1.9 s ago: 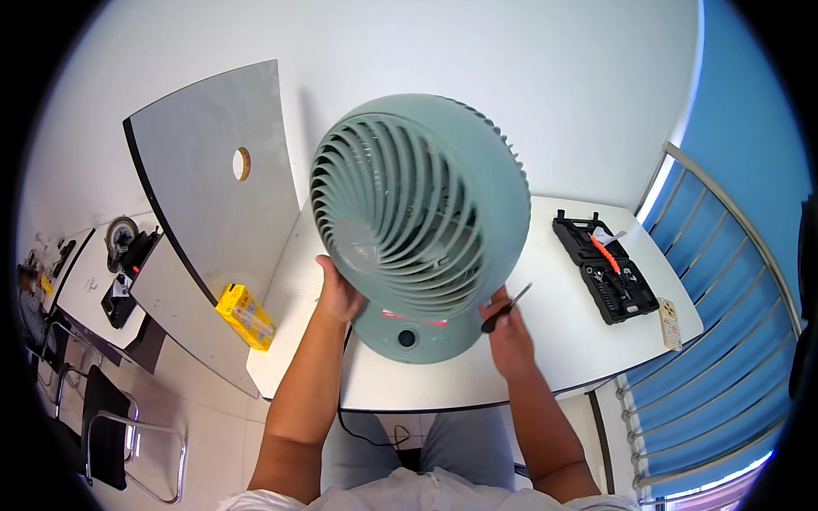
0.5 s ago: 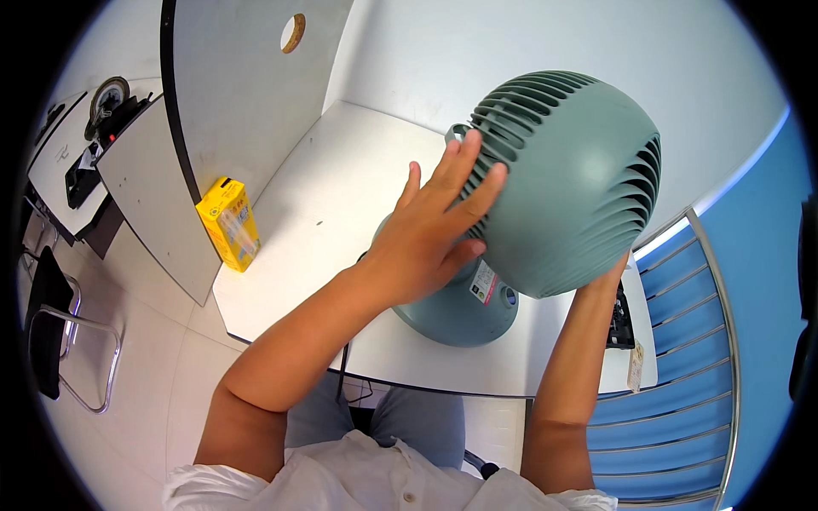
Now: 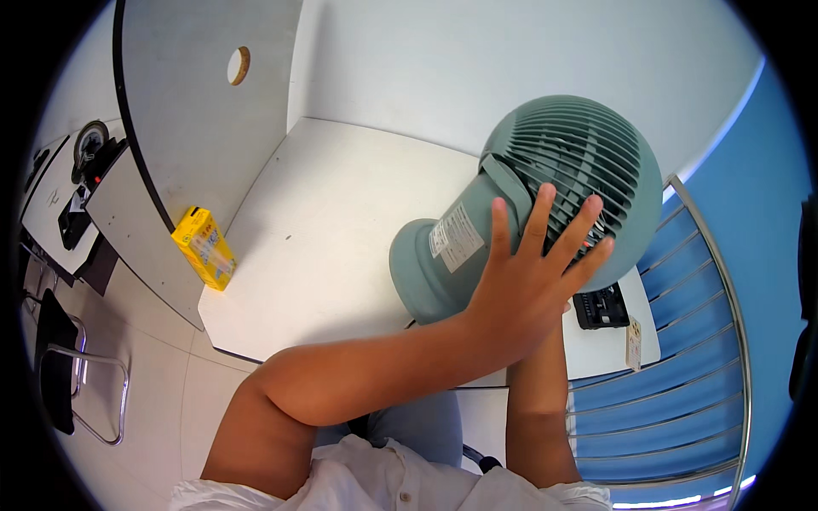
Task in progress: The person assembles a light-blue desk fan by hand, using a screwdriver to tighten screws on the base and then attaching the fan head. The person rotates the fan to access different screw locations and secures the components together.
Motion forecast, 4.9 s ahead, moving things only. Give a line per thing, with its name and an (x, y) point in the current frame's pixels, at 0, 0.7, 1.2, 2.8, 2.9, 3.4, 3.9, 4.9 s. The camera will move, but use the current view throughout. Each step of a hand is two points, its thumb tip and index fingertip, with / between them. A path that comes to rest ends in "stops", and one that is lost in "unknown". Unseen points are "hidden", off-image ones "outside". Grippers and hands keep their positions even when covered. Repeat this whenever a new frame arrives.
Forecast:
light-blue desk fan: (527, 211) (536, 209) (530, 190) (547, 221) (546, 220) (517, 210) (538, 234) (542, 230)
black-handled screwdriver: hidden hidden (570, 249) hidden hidden (538, 257) (563, 267) (618, 289)
left hand: (559, 298)/(604, 246) (584, 255)/(625, 221) (489, 200)/(481, 165) (509, 301)/(535, 227) (512, 304)/(535, 232) (488, 225)/(450, 146) (490, 299)/(478, 237) (479, 166)/(474, 146)
right hand: (557, 219)/(548, 199) (571, 248)/(569, 231) (571, 242)/(568, 227) (538, 244)/(532, 225) (536, 243)/(528, 225) (555, 243)/(553, 225) (577, 247)/(562, 229) (611, 279)/(613, 265)

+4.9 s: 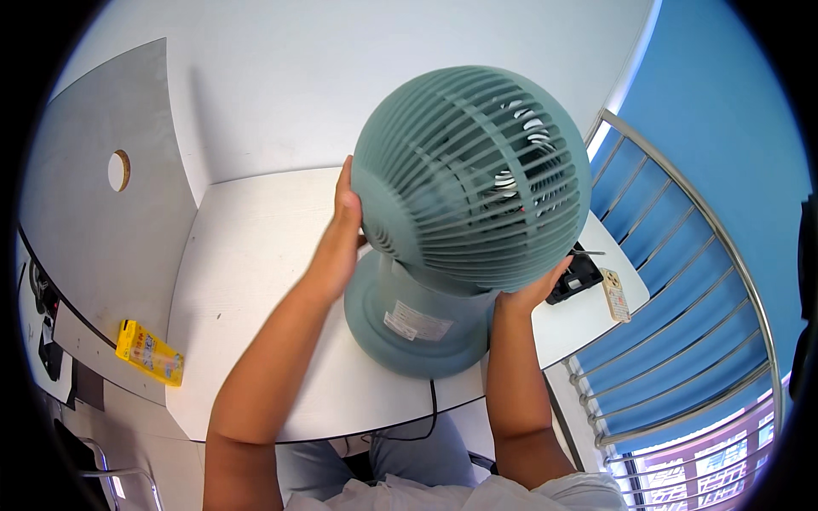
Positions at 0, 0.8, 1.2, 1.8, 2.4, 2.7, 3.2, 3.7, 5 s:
light-blue desk fan: (454, 224) (450, 223) (436, 231) (429, 230) (431, 217) (428, 215) (425, 215) (432, 213) (627, 325)
black-handled screwdriver: (570, 253) (533, 299) (512, 323) (488, 328) (503, 291) (499, 300) (496, 306) hidden hidden
left hand: (341, 187)/(350, 161) (419, 310)/(327, 225) (310, 245)/(311, 214) (334, 243)/(347, 234) (416, 334)/(378, 270) (415, 336)/(376, 270) (414, 338)/(375, 270) (426, 360)/(379, 272) (596, 426)/(603, 351)
right hand: (557, 246)/(556, 228) (526, 248)/(516, 236) (521, 319)/(518, 293) (483, 332)/(491, 290) (512, 290)/(503, 260) (508, 298)/(500, 265) (504, 300)/(498, 268) (509, 255)/(498, 241) (609, 361)/(597, 337)

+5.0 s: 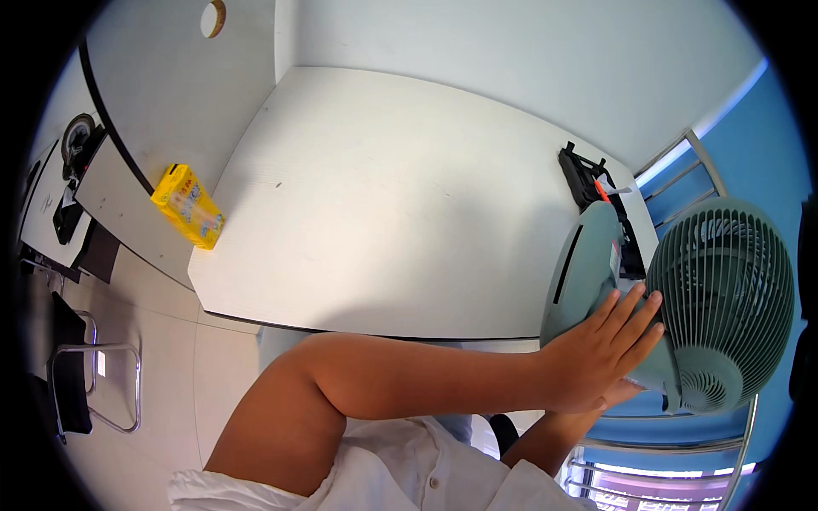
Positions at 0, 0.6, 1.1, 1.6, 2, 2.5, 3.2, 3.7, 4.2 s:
light-blue desk fan: (671, 317) (601, 227) (507, 151) (430, 105) (432, 110) (429, 107) (412, 95) stops
black-handled screwdriver: hidden (586, 327) (552, 247) (481, 181) (485, 199) (489, 186) (468, 168) (475, 159) (477, 159)
left hand: (622, 399)/(655, 325) (539, 332)/(535, 241) (489, 263)/(434, 185) (424, 198)/(353, 137) (430, 220)/(370, 150) (420, 212)/(367, 142) (375, 174)/(313, 104) (392, 176)/(311, 114) unknown
right hand: (640, 347)/(635, 322) (612, 308)/(601, 280) (574, 232)/(563, 208) (505, 159)/(485, 149) (506, 161)/(489, 152) (504, 161)/(487, 154) (466, 165)/(456, 157) (473, 159)/(459, 156) (473, 159)/(459, 157)

